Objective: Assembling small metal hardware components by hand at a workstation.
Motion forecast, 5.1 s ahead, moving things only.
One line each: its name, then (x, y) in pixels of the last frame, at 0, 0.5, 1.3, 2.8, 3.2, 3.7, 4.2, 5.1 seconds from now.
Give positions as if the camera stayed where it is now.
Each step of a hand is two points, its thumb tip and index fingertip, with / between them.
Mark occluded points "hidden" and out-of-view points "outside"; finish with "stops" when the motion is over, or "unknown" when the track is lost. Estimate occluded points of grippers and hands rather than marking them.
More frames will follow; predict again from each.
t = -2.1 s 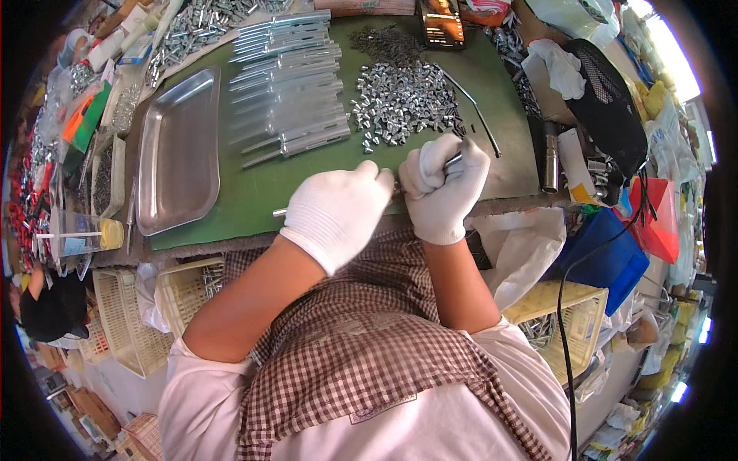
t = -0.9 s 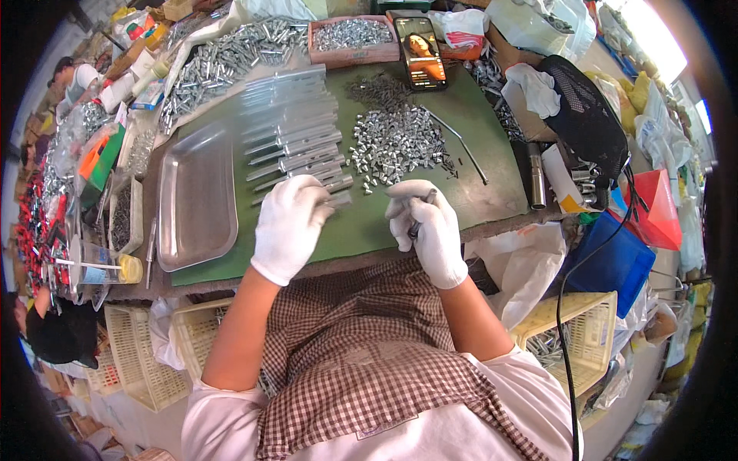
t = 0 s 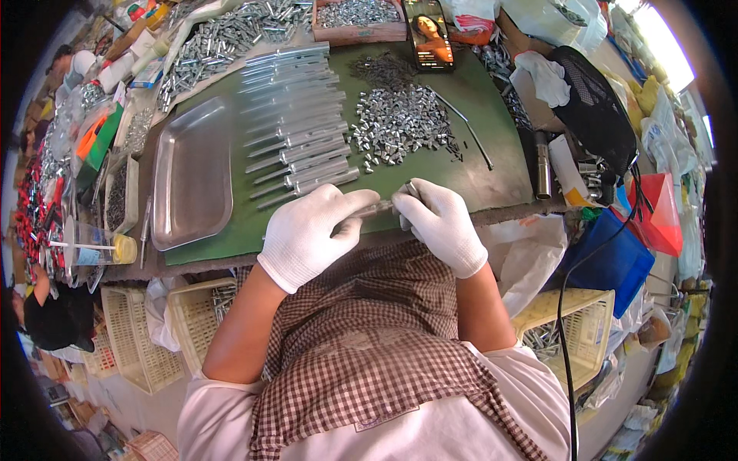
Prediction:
metal tweezers: (413, 192) (418, 186) (397, 131) (412, 160) (414, 170) (407, 208) (407, 210) (411, 198)
left hand: (350, 222)/(369, 200) (355, 222)/(369, 205) (366, 223)/(373, 210) (366, 222)/(375, 210) (368, 221)/(375, 209) (369, 221)/(376, 208) stops
right hand: (397, 197)/(402, 209) (407, 189)/(411, 198) (397, 137)/(402, 127) (404, 165)/(411, 159) (409, 173)/(411, 165) (397, 210)/(398, 201) (394, 214)/(405, 208) (423, 166)/(404, 206)

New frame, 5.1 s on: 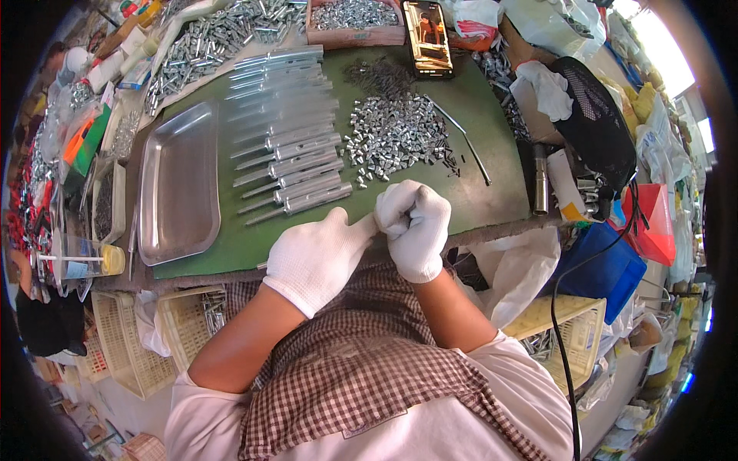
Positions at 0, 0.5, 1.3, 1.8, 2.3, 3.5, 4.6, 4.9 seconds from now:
metal tweezers: (406, 216) (445, 185) (415, 211) (400, 191) (392, 217) (388, 128) (360, 151) (355, 140)
steel tube with thin rod: (337, 241) (318, 243) hidden hidden hidden hidden hidden hidden
steel tube with thin rod: (307, 202) (307, 202) (310, 204) (298, 224) (332, 236) stops
left hand: (363, 243)/(364, 228) (339, 246)/(334, 226) (332, 210)/(332, 189) (322, 228)/(314, 209) (344, 246)/(345, 221) (352, 240)/(360, 226) stops
right hand: (419, 182)/(399, 224) (466, 163)/(436, 202) (430, 173)/(400, 155) (393, 188)/(371, 178) (378, 220)/(373, 226) (397, 136)/(390, 126) (356, 158)/(362, 150) (352, 151)/(360, 139)

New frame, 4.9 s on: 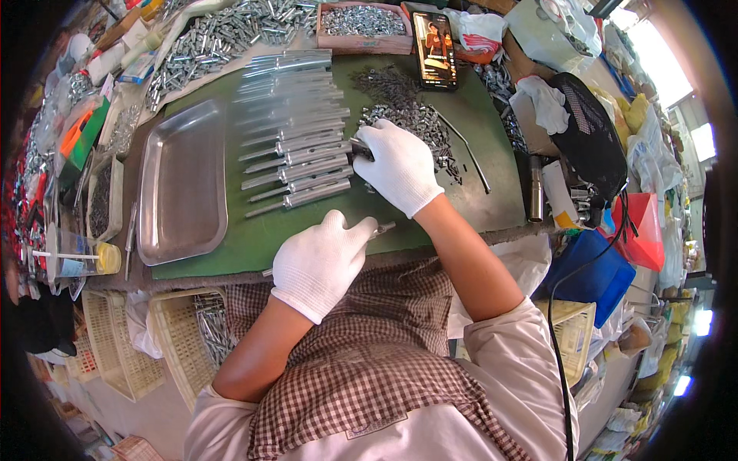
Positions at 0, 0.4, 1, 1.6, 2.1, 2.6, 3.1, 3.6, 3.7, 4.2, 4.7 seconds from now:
metal tweezers: (361, 148) (360, 185) (375, 146) (428, 202) (417, 232) (414, 236) (437, 218) (416, 236) (414, 237) (417, 231) (447, 195)
steel tube with thin rod: (340, 244) (339, 245) (338, 245) (343, 247) (355, 247) (355, 247) (355, 248) (354, 249) stops
left hand: (360, 247)/(366, 231) (360, 246)/(367, 230) (358, 244)/(365, 229) (364, 245)/(370, 234) (378, 246)/(385, 231) stops
right hand: (358, 157)/(365, 147) (364, 189)/(366, 177) (375, 153)/(373, 142) (420, 201)/(419, 191) (410, 235)/(408, 220) (406, 238)/(408, 224) (431, 221)/(428, 209) (408, 238)/(404, 224) (407, 240)/(404, 227) (411, 235)/(405, 221) (466, 172)/(438, 209)

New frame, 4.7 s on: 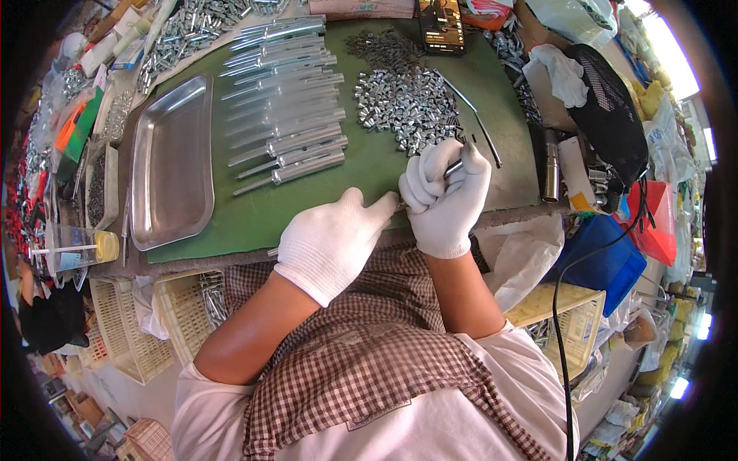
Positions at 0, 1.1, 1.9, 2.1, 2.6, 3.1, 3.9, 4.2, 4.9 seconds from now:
metal tweezers: (453, 168) (424, 184) (402, 185) (416, 189) (418, 195) (419, 193) (450, 122) (404, 190) (393, 241)
steel tube with thin rod: (297, 171) (297, 171) (328, 195) (349, 210) (351, 209) (351, 209) (342, 219) stops
left hand: (378, 223)/(387, 205) (228, 285)/(222, 262) (339, 210)/(334, 185) (358, 227)/(356, 195) (352, 224)/(362, 168) (358, 219)/(374, 188) (362, 218)/(371, 204) stops
right hand: (476, 142)/(443, 184) (432, 167)/(411, 155) (390, 190)/(372, 178) (398, 191)/(381, 188) (401, 206)/(401, 190) (401, 205)/(403, 188) (446, 128)/(454, 120) (406, 190)/(402, 176) (393, 248)/(400, 236)

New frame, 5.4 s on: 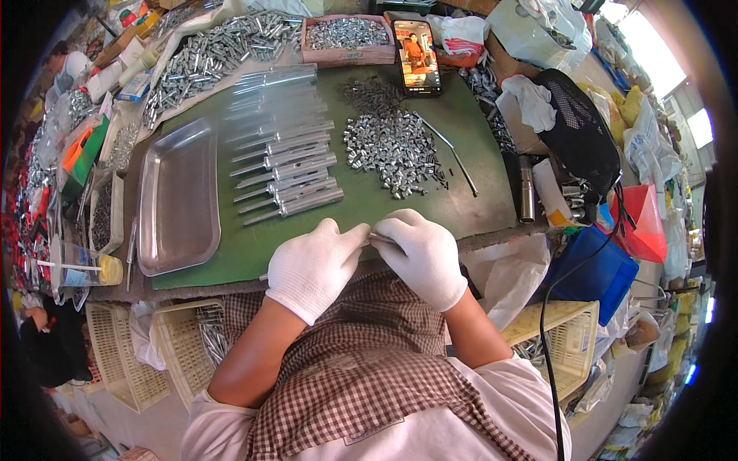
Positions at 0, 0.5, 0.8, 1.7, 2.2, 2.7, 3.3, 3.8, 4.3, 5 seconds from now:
metal tweezers: (385, 240) (430, 217) (444, 191) (406, 240) (397, 240) (429, 198) (438, 203) (418, 198) (409, 211) (397, 221)
steel tube with thin rod: (302, 204) (302, 204) (302, 204) (302, 204) (302, 204) (302, 204) (302, 204) (302, 204) (312, 225) (337, 242)
left hand: (355, 250)/(362, 232) (350, 253)/(355, 241) (362, 252)/(367, 240) (362, 253)/(368, 238) (364, 256)/(372, 235) (367, 252)/(374, 235) (367, 246)/(360, 239) (226, 324)/(218, 305) (321, 229)/(316, 216) (343, 253)/(346, 223)
right hand: (377, 244)/(379, 232) (416, 219)/(419, 210) (433, 194)/(439, 187) (395, 242)/(397, 231) (387, 244)/(397, 238) (450, 177)/(421, 211) (455, 188)/(429, 226) (404, 208)/(394, 201) (399, 198)/(373, 185) (384, 226)/(374, 225)

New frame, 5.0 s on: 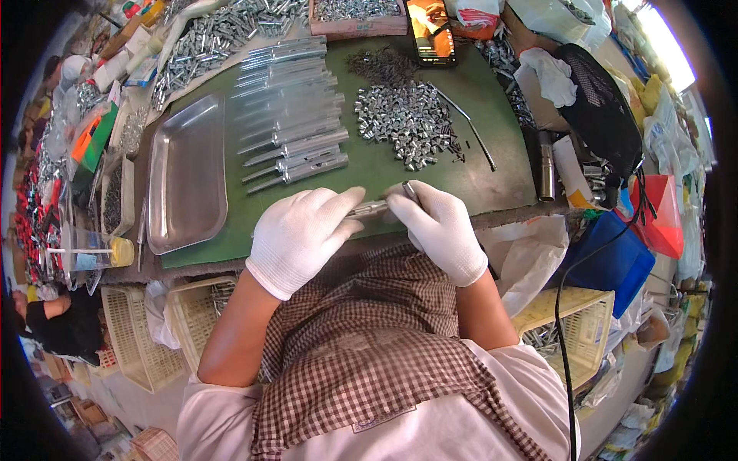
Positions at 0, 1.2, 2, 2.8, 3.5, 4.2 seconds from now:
metal tweezers: (412, 194) (396, 101) (416, 179) (455, 182) (443, 186) (418, 215)
left hand: (354, 226)/(358, 195) (370, 225)/(379, 211) (379, 220)/(390, 205) (378, 217)/(384, 203) (378, 221)/(385, 210) (377, 226)/(389, 206)
right hand: (397, 198)/(388, 198) (395, 108)/(396, 101) (397, 185)/(409, 177) (432, 180)/(438, 172) (430, 186)/(432, 176) (408, 217)/(413, 209)

